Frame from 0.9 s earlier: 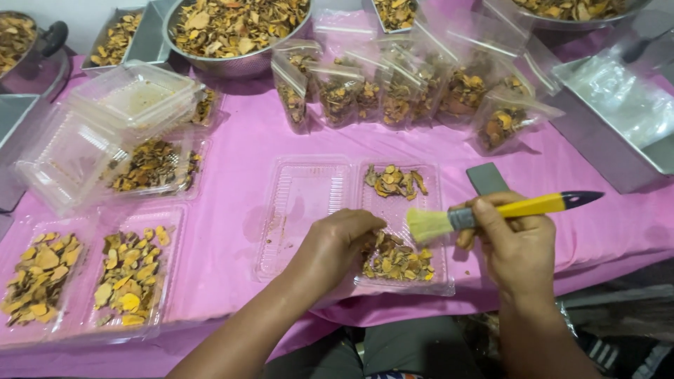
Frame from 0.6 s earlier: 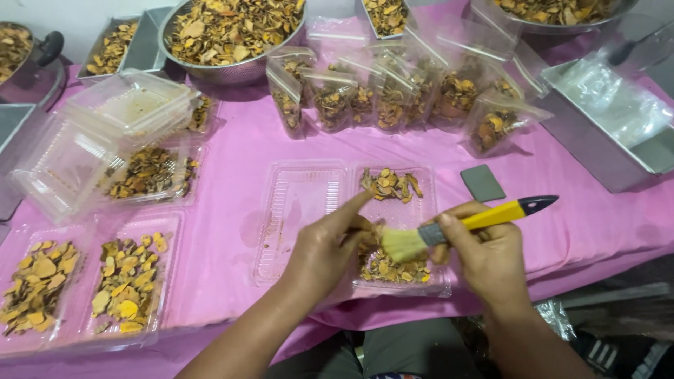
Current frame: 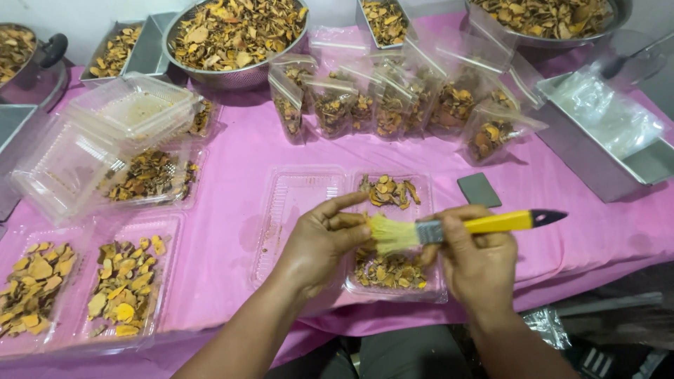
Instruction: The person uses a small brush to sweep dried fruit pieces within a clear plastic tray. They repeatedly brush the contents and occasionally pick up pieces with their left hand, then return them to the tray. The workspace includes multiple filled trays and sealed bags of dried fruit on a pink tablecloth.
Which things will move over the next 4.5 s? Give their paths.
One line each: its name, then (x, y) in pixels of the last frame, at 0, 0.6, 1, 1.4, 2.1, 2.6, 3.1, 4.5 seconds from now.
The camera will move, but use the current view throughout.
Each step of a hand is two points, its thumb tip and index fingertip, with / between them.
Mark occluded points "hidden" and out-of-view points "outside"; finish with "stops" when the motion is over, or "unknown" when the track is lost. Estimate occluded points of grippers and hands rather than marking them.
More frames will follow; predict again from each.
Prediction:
yellow-handled brush: (468, 226) (461, 257) (521, 232) (522, 238) (500, 241) (451, 236) (452, 233) (468, 260)
dried fruit slice: (371, 223) (377, 216) (373, 185) hidden hidden hidden hidden hidden
left hand: (366, 232)/(365, 196) (369, 229)/(370, 203) (368, 190)/(367, 163) (361, 225)/(379, 200) (370, 274)/(368, 267) (378, 270)/(390, 269) (392, 272)/(392, 278) (382, 231)/(387, 209)
right hand: (452, 222)/(441, 222) (438, 247)/(432, 241) (497, 218)/(494, 217) (496, 223)/(493, 218) (468, 229)/(470, 221) (434, 222)/(436, 219) (432, 220)/(435, 216) (444, 248)/(442, 237)

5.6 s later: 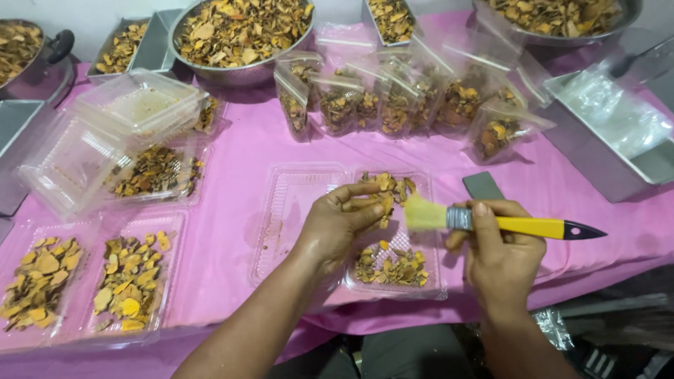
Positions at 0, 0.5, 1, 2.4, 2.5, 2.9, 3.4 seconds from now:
yellow-handled brush: (503, 223) (487, 211) (480, 230) (528, 202) (491, 214) (454, 228) (556, 222)
dried fruit slice: hidden hidden hidden (401, 246) (399, 243) (391, 229) hidden
left hand: (385, 209)/(378, 189) (380, 212)/(380, 191) (376, 213)/(378, 188) (389, 256)/(390, 246) (388, 260)/(388, 242) (383, 229)/(367, 190) (404, 177)/(412, 175)
right hand: (471, 209)/(468, 209) (472, 203)/(470, 204) (455, 221)/(444, 224) (495, 197)/(484, 200) (466, 209)/(458, 212) (436, 219)/(427, 223) (527, 209)/(520, 208)

